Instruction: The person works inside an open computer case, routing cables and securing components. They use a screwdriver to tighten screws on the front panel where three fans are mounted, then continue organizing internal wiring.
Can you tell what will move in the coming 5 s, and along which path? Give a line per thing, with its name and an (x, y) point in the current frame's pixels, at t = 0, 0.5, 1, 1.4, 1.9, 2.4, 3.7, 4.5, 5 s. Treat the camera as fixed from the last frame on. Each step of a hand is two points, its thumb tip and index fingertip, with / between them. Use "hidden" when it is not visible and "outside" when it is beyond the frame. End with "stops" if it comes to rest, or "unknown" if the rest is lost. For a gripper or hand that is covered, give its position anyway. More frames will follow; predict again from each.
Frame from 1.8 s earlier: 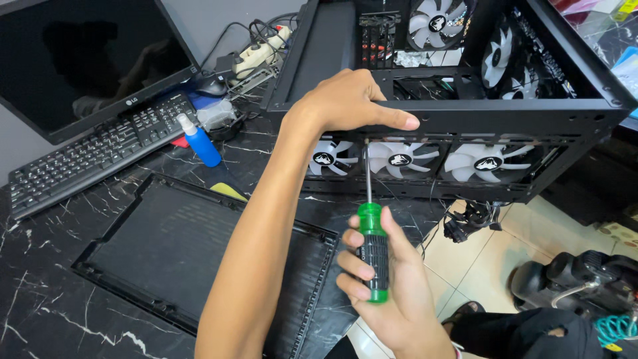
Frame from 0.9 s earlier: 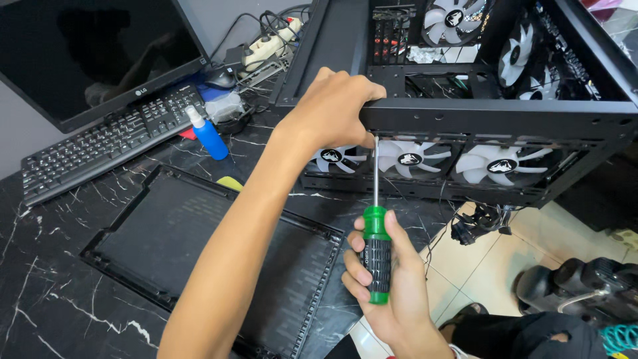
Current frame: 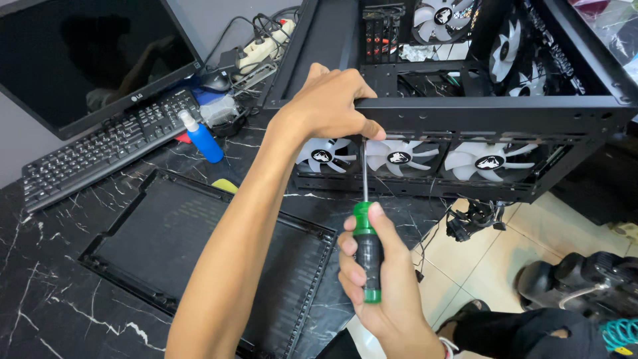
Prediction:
left hand: (385, 138)/(359, 131) (382, 138)/(354, 129) (402, 135)/(371, 98) (403, 134)/(371, 92) (402, 136)/(362, 133) (417, 96)/(350, 100) (410, 118)/(349, 127) (410, 117)/(375, 103) (409, 118)/(374, 104)
right hand: (374, 204)/(350, 226) (374, 203)/(349, 221) (379, 217)/(350, 220) (358, 212)/(340, 219) (362, 210)/(354, 221) (373, 204)/(343, 219) (366, 208)/(350, 221) (383, 205)/(354, 230) (378, 204)/(353, 225)

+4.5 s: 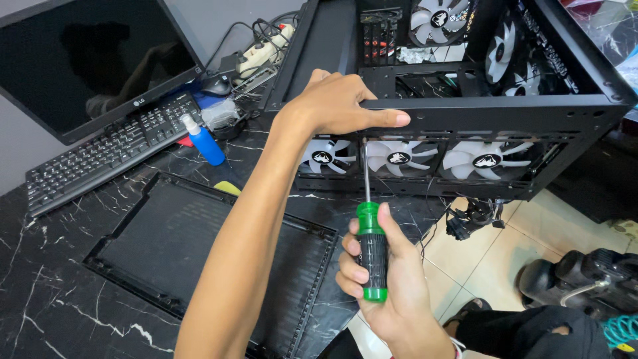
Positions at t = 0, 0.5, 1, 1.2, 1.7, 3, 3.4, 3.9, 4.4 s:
green and black screwdriver: (370, 220) (367, 218) (371, 217) (372, 219) (432, 253) (442, 254) (440, 251) (434, 251) (426, 252)
left hand: (408, 118)/(374, 105) (407, 119)/(373, 106) (410, 119)/(352, 132) (410, 118)/(377, 104) (497, 127)/(431, 103) (449, 154)/(469, 90) (406, 144)/(469, 100) (418, 167)/(472, 104) (409, 150)/(474, 103)
right hand: (383, 204)/(355, 230) (379, 203)/(354, 224) (385, 200)/(359, 224) (387, 201)/(360, 228) (438, 242)/(418, 263) (434, 252)/(438, 275) (434, 249)/(436, 275) (440, 242)/(422, 262) (437, 244)/(403, 250)

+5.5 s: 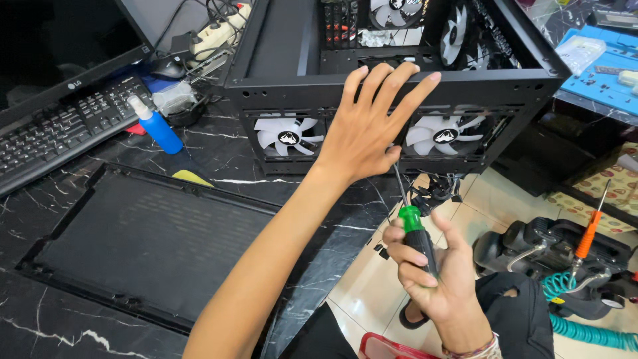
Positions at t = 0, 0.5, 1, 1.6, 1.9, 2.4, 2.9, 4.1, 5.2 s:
green and black screwdriver: (410, 219) (407, 220) (407, 221) (406, 221) (399, 220) (393, 220) (398, 220) stops
left hand: (389, 143)/(435, 77) (387, 171)/(396, 160) (417, 203)/(412, 209) (409, 219)/(412, 217) (407, 215)/(401, 216) (401, 223)/(407, 216) (417, 218)/(403, 209) (429, 237)/(409, 238) (428, 240)/(392, 233)
right hand: (434, 213)/(405, 224) (415, 220)/(402, 224) (393, 250)/(402, 249) (425, 238)/(400, 254) (405, 251)/(384, 264) (391, 259)/(389, 266) (399, 264)/(395, 254) (402, 255)/(387, 281) (411, 250)/(399, 282)

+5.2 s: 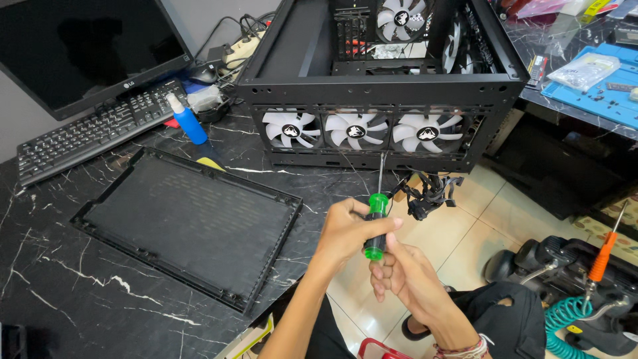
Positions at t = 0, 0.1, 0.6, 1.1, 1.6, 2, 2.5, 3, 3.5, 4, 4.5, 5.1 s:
green and black screwdriver: (378, 205) (377, 205) (381, 234) (408, 239) (454, 238) (453, 228) (424, 213) (431, 218) (430, 223) (434, 224) (434, 225) (413, 233)
thin black fan cable: (392, 197) (392, 197) (392, 197) (392, 197) (392, 197) (400, 194) (379, 197) (391, 197) (380, 199) (377, 203) (391, 188) (392, 191)
thin black fan cable: (361, 179) (361, 179) (361, 179) (361, 179) (361, 179) (361, 179) hidden hidden hidden hidden hidden (363, 199)
left hand: (398, 222)/(372, 218) (399, 225)/(369, 217) (388, 256)/(391, 242) (409, 261)/(415, 249) (417, 226)/(418, 218) (396, 171)/(401, 179) (379, 148)/(381, 155) (385, 147)/(388, 154) (378, 160)/(378, 168) (379, 151)/(378, 159) (384, 157)/(387, 163) (375, 207)/(356, 184)
right hand: (387, 234)/(374, 263) (388, 236)/(381, 266) (410, 236)/(398, 257) (429, 234)/(422, 247) (457, 226)/(441, 238) (440, 211)/(443, 241) (406, 201)/(397, 193) (412, 207)/(404, 200) (413, 212)/(405, 207) (417, 212)/(408, 206) (416, 214)/(407, 208) (396, 228)/(389, 230)

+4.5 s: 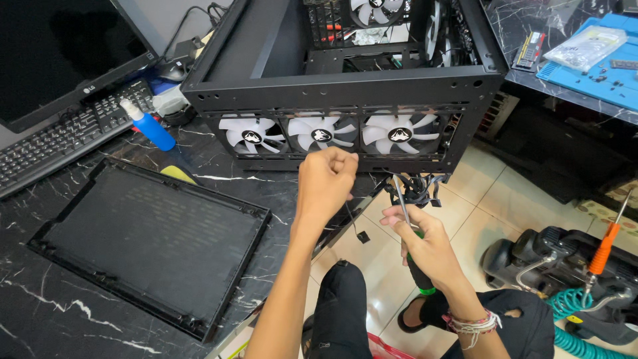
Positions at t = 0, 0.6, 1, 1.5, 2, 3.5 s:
green and black screwdriver: (412, 232) (391, 242) (377, 225) (407, 256) (396, 235) (371, 196)
thin black fan cable: hidden (327, 211) (326, 217) (341, 238) (308, 184) (272, 186)
left hand: (354, 162)/(359, 167) (347, 216)/(325, 191) (345, 235)/(330, 210) (360, 272)/(367, 274) (331, 189)/(341, 169) (292, 180)/(296, 175)
right hand: (392, 221)/(384, 214) (371, 237)/(365, 239) (351, 217)/(348, 219) (384, 254)/(379, 264) (367, 238)/(360, 227) (354, 186)/(349, 190)

